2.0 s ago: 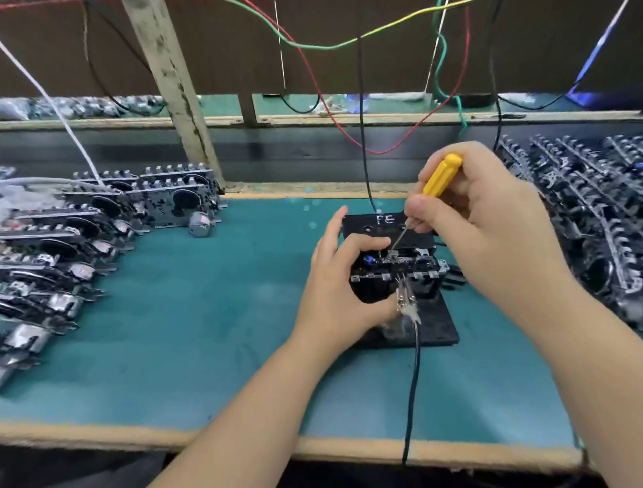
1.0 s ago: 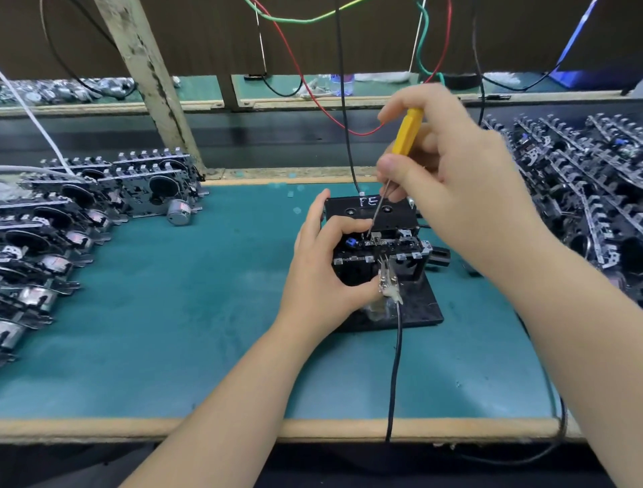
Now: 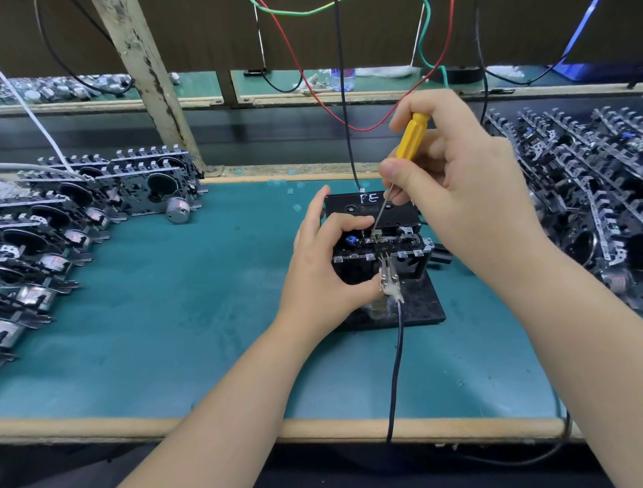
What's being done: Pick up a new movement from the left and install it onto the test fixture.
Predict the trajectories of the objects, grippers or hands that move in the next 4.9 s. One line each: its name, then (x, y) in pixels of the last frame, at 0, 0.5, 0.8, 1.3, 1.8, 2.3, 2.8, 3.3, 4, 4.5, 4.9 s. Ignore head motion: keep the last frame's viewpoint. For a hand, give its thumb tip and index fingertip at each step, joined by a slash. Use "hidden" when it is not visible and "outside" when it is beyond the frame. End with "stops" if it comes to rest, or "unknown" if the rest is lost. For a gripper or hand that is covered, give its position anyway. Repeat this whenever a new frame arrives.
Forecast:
yellow-handled screwdriver: (404, 153) (403, 155) (404, 155) (401, 154) (380, 154) (398, 151) (391, 151) (381, 153) (406, 153) (437, 216) (440, 229)
left hand: (382, 281)/(378, 225) (381, 279)/(378, 226) (381, 281)/(378, 225) (383, 280)/(379, 225) (385, 283)/(380, 228) (382, 282)/(378, 227) (389, 284)/(379, 230) (390, 278)/(378, 222) (387, 283)/(378, 225) (392, 287)/(381, 226) (399, 290)/(384, 228)
right hand: (390, 164)/(398, 132) (385, 164)/(395, 133) (387, 163)/(395, 133) (385, 162)/(394, 134) (363, 164)/(366, 125) (370, 154)/(379, 129) (368, 157)/(371, 134) (354, 159)/(347, 123) (388, 164)/(384, 142) (411, 217)/(404, 209) (411, 268)/(412, 208)

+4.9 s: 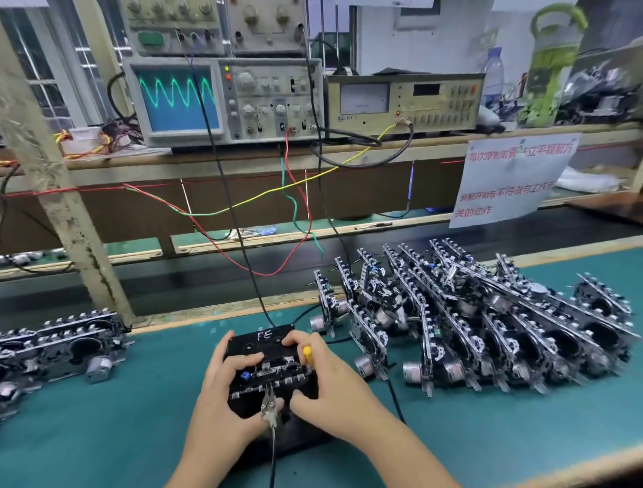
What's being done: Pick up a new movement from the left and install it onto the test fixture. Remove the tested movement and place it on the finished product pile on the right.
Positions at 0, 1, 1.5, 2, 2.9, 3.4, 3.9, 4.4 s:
yellow-handled screwdriver: (308, 355) (310, 356) (329, 358) (343, 356) (307, 312) (288, 318) (564, 160) (567, 213)
black test cassette marked FE: (263, 347) (264, 348) (266, 345) (274, 343) (221, 307) hidden hidden hidden
metal cassette movement: (269, 380) (269, 381) (275, 375) (282, 372) (261, 368) (262, 338) (522, 201) (550, 247)
metal test probe with black cable: (269, 409) (269, 408) (278, 459) (278, 459) (278, 459) (278, 459) hidden hidden
left hand: (285, 413)/(269, 361) (281, 410)/(270, 362) (259, 390)/(266, 356) (289, 373)/(265, 356) (247, 325)/(211, 311) unknown
right hand: (293, 391)/(284, 343) (287, 383)/(283, 345) (313, 360)/(321, 366) (321, 363)/(319, 359) (275, 347)/(282, 307) (282, 347)/(286, 327) (510, 193)/(550, 178) (555, 234)/(563, 229)

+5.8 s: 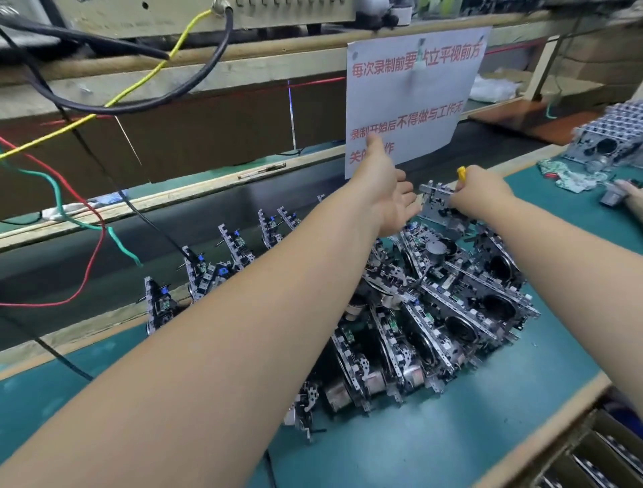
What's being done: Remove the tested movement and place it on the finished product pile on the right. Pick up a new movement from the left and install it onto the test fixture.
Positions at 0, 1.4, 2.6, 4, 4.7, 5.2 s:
yellow-handled screwdriver: (462, 175) outside (38, 453) (79, 420) (107, 407) (96, 414)
metal cassette movement: hidden outside (134, 450) (116, 441) (131, 449) (130, 447)
left hand: (377, 129)/(403, 180) outside outside outside outside outside
right hand: (456, 196)/(463, 190) outside outside/(22, 482) outside/(92, 446) outside/(99, 428) outside/(92, 423)

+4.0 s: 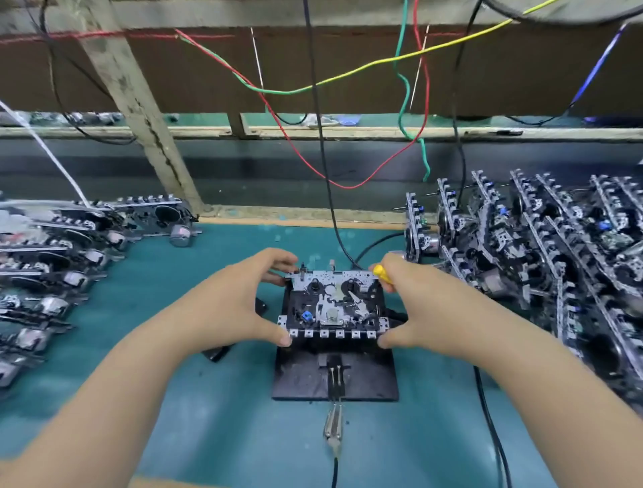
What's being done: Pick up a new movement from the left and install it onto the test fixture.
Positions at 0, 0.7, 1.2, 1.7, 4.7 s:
yellow-handled screwdriver: (381, 273) (394, 274) (384, 275) hidden (406, 304)
black test cassette marked FE: (229, 337) (229, 337) (229, 337) (226, 287) (325, 288)
metal cassette movement: (334, 304) (334, 308) (325, 308) hidden (328, 323)
left hand: (289, 345)/(298, 261) (298, 346)/(303, 254) (263, 340)/(242, 264) (224, 309)/(222, 284) (305, 320)/(302, 255)
right hand: (372, 346)/(390, 294) (369, 347)/(379, 286) (353, 348)/(367, 280) unknown

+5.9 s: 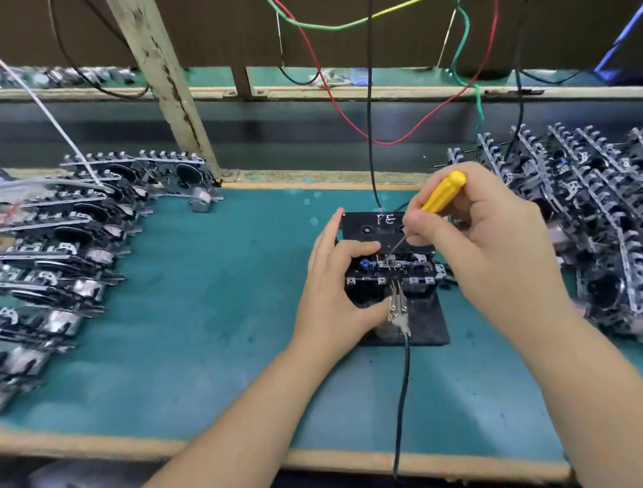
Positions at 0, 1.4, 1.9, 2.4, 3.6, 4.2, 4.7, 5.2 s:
yellow-handled screwdriver: (432, 203) hidden hidden (409, 197) (441, 241) (447, 263) (451, 265) (451, 267)

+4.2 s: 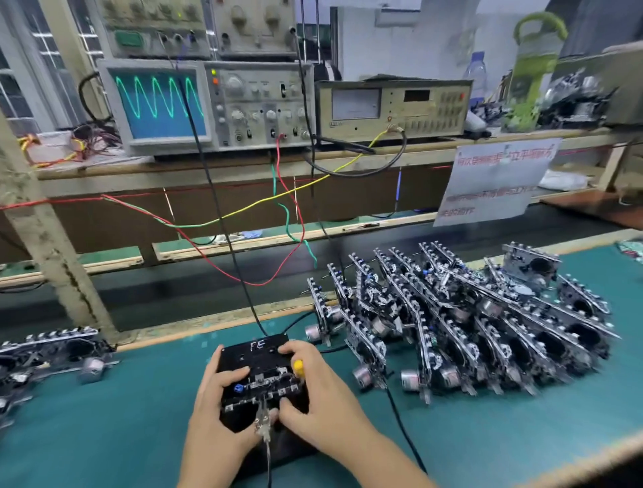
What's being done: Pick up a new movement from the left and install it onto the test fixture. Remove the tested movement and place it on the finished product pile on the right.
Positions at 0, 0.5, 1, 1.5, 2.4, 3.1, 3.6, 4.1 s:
yellow-handled screwdriver: (298, 368) (303, 369) (304, 370) (306, 372) (365, 343) (324, 334) stops
black test cassette marked FE: (256, 358) (256, 359) (257, 359) (258, 360) (269, 340) hidden hidden hidden
metal cassette movement: (261, 389) (262, 391) (262, 389) (262, 388) (274, 364) (212, 382) (216, 385) (217, 390)
metal test probe with black cable: (263, 419) (264, 422) (263, 422) (263, 421) (274, 476) stops
left hand: (279, 426)/(254, 373) (282, 426)/(255, 374) (280, 424)/(258, 378) (278, 423)/(256, 373) (294, 375)/(283, 308) (197, 358)/(226, 331) (216, 372)/(214, 324) (216, 374)/(221, 330)
right hand: (279, 402)/(278, 350) (283, 396)/(281, 351) (284, 395)/(283, 351) (286, 391)/(282, 351) (351, 339)/(356, 337) (313, 329)/(317, 325) (308, 330)/(315, 326) (308, 331)/(313, 328)

